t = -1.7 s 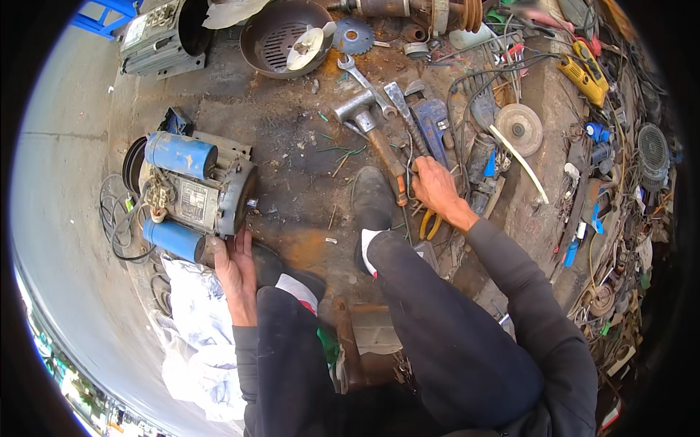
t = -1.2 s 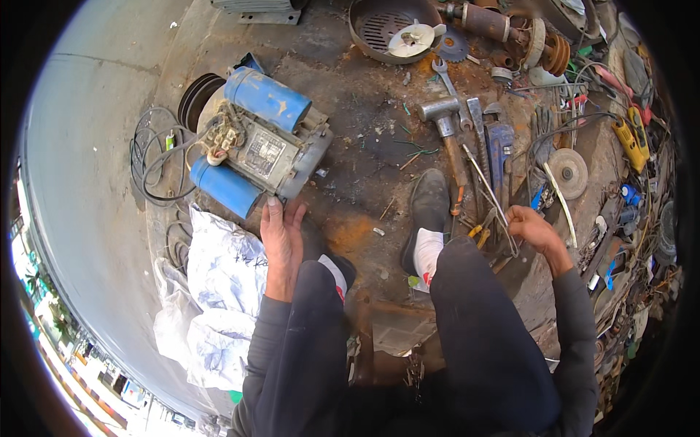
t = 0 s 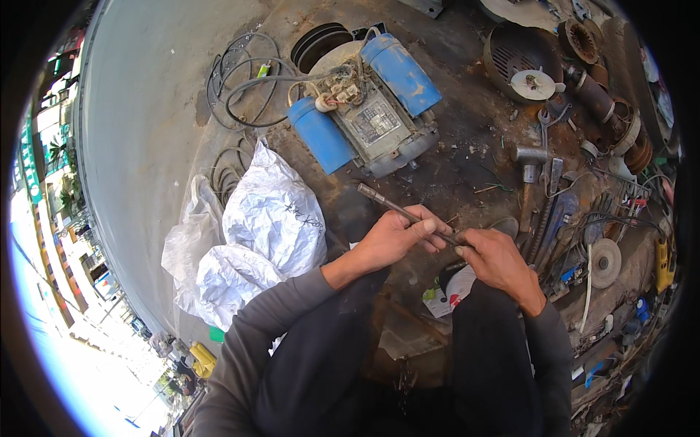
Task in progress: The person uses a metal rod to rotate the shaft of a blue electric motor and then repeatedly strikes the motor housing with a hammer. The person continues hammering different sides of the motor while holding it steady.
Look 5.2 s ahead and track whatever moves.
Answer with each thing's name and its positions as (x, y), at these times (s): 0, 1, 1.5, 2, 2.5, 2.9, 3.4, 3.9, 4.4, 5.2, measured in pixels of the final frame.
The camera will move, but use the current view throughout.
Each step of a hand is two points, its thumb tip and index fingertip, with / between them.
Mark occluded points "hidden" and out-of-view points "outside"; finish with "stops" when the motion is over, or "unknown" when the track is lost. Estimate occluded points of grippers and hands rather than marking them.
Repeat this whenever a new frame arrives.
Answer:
T-handle socket wrench (metal rod): (413, 217) (408, 223) (404, 221) (404, 223) (401, 225) (403, 223) (396, 224) (402, 220) stops
left hand: (436, 221)/(444, 227) (416, 211)/(422, 229) (413, 215)/(417, 233) (413, 214)/(417, 233) (408, 214)/(411, 234) (409, 216)/(415, 231) (407, 223)/(416, 225) (409, 212)/(419, 207) (408, 196)/(419, 195) (405, 191)/(413, 192)
right hand: (466, 253)/(464, 241) (446, 270)/(431, 265) (438, 272)/(424, 271) (438, 271)/(421, 276) (429, 279)/(415, 277) (432, 273)/(430, 264) (417, 273)/(415, 271) (418, 258)/(419, 252) (419, 249)/(421, 238) (422, 246)/(426, 241)

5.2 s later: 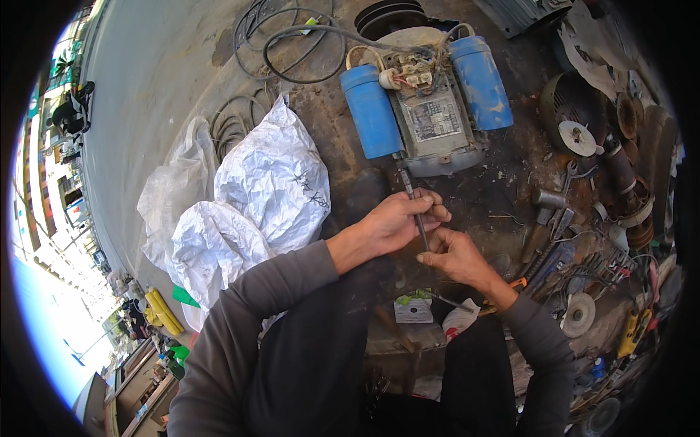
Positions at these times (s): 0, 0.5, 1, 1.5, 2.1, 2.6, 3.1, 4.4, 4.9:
T-handle socket wrench (metal rod): (419, 222) (421, 227) (423, 229) (417, 231) (426, 250) (466, 221) (462, 220) (483, 219) (478, 211)
left hand: (428, 197)/(436, 200) (424, 195)/(431, 198) (399, 175)/(403, 179) (397, 173)/(395, 176) (408, 200)/(404, 200) (443, 1)/outside (444, 20)/(442, 15) (489, 182)/(481, 193) (487, 181)/(484, 194)
right hand: (425, 255)/(429, 251) (424, 249)/(427, 244) (422, 252)/(434, 248) (414, 250)/(424, 251) (415, 258)/(423, 264) (454, 223)/(450, 240) (455, 226)/(452, 234) (503, 287)/(493, 267) (488, 269)/(472, 264)

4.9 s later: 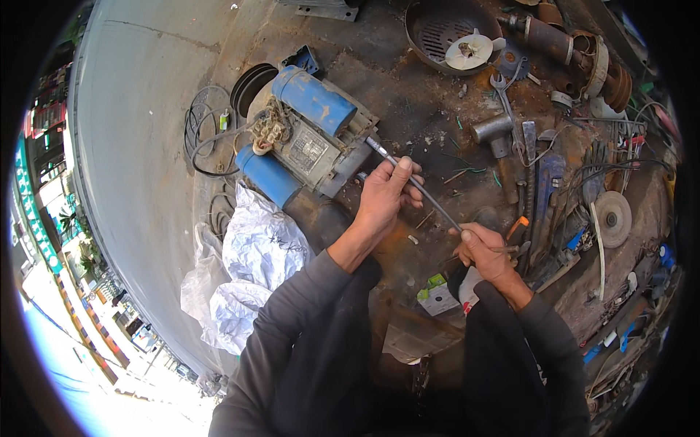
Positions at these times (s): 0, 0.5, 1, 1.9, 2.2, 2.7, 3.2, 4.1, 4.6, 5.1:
T-handle socket wrench (metal rod): (419, 188) (421, 188) (422, 191) (426, 186) (427, 187) (431, 185) (425, 192) (431, 193) stops
left hand: (404, 159)/(414, 170) (409, 163)/(421, 177) (499, 265)/(500, 236) (441, 222)/(435, 229) (452, 203)/(450, 211) (454, 202)/(455, 207) (448, 204)/(448, 209) (441, 198)/(450, 204) (444, 195)/(452, 203) (444, 187)/(451, 199)
right hand: (463, 234)/(450, 235) (460, 238)/(458, 239) (463, 239)/(460, 240) (472, 245)/(466, 229) (472, 262)/(474, 230) (474, 239)/(485, 223) (483, 255)/(456, 260) (485, 252)/(494, 245) (502, 238)/(479, 250) (478, 247)/(484, 242)

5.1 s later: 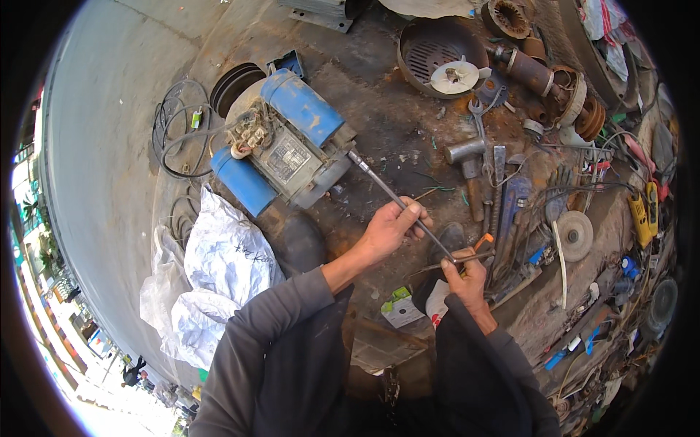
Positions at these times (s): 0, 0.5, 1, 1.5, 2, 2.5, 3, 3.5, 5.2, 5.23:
T-handle socket wrench (metal rod): (407, 209) (403, 205) (406, 202) (406, 202) (409, 204) (412, 201) (424, 191) stops
left hand: (416, 204)/(422, 215) (413, 203)/(419, 215) (414, 198)/(422, 208) (412, 197)/(421, 208) (413, 194)/(422, 205) (415, 193)/(425, 206) (424, 186)/(431, 200) (428, 180)/(433, 194) (425, 175)/(434, 188) (425, 175)/(433, 188)
right hand: (446, 262)/(450, 256) (456, 257)/(432, 277) (453, 256)/(462, 248) (449, 256)/(450, 250) (468, 249)/(451, 255) (464, 249)/(455, 254) (470, 244)/(459, 254) (475, 247)/(479, 235) (473, 242)/(477, 228) (475, 241)/(480, 227)

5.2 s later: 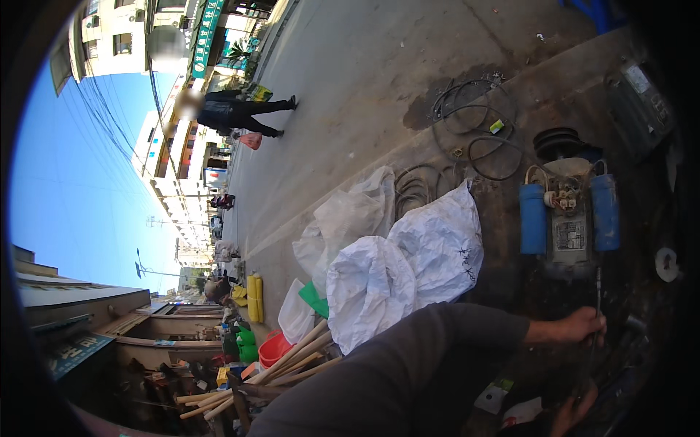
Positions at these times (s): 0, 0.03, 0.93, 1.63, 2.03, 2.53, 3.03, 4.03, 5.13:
T-handle socket wrench (metal rod): (597, 326) (598, 325) (597, 327) (593, 329) (589, 325) (586, 327) (585, 331) (580, 331) (568, 340)
left hand: (605, 318)/(600, 332) (605, 318)/(600, 331) (606, 315)/(601, 327) (596, 316)/(602, 315) (595, 315)/(600, 312) (596, 314)/(592, 313) (595, 319)/(592, 317) (594, 312)/(595, 318) (579, 340)/(577, 348)
right hand: (573, 393)/(584, 386) (575, 393)/(586, 387) (581, 404)/(588, 395) (616, 401)/(621, 389) (584, 355)/(587, 355) (579, 351)/(585, 353) (577, 354)/(586, 354) (605, 322)/(608, 324) (625, 193)/(626, 194)

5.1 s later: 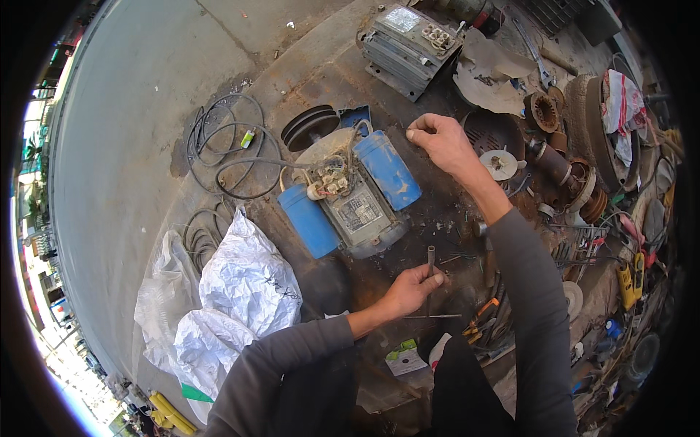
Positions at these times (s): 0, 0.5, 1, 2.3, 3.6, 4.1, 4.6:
electric motor with blue capacitors: (353, 200) (353, 200) (353, 200) (355, 200) (346, 205) (318, 196) (314, 188)
T-handle socket wrench (metal rod): (430, 284) (424, 276) (435, 270) (415, 164) (406, 183) (445, 284) (437, 301)
left hand: (442, 277)/(446, 283) (434, 272)/(438, 276) (419, 262)/(426, 263) (328, 227)/(347, 220) (300, 225)/(327, 221) (300, 212)/(320, 212) (305, 209)/(318, 209)
right hand: (411, 134)/(413, 134) (429, 167)/(422, 162) (454, 309)/(455, 304) (415, 195)/(420, 200) (408, 218)/(412, 215) (456, 306)/(444, 307) (438, 317)/(438, 323)

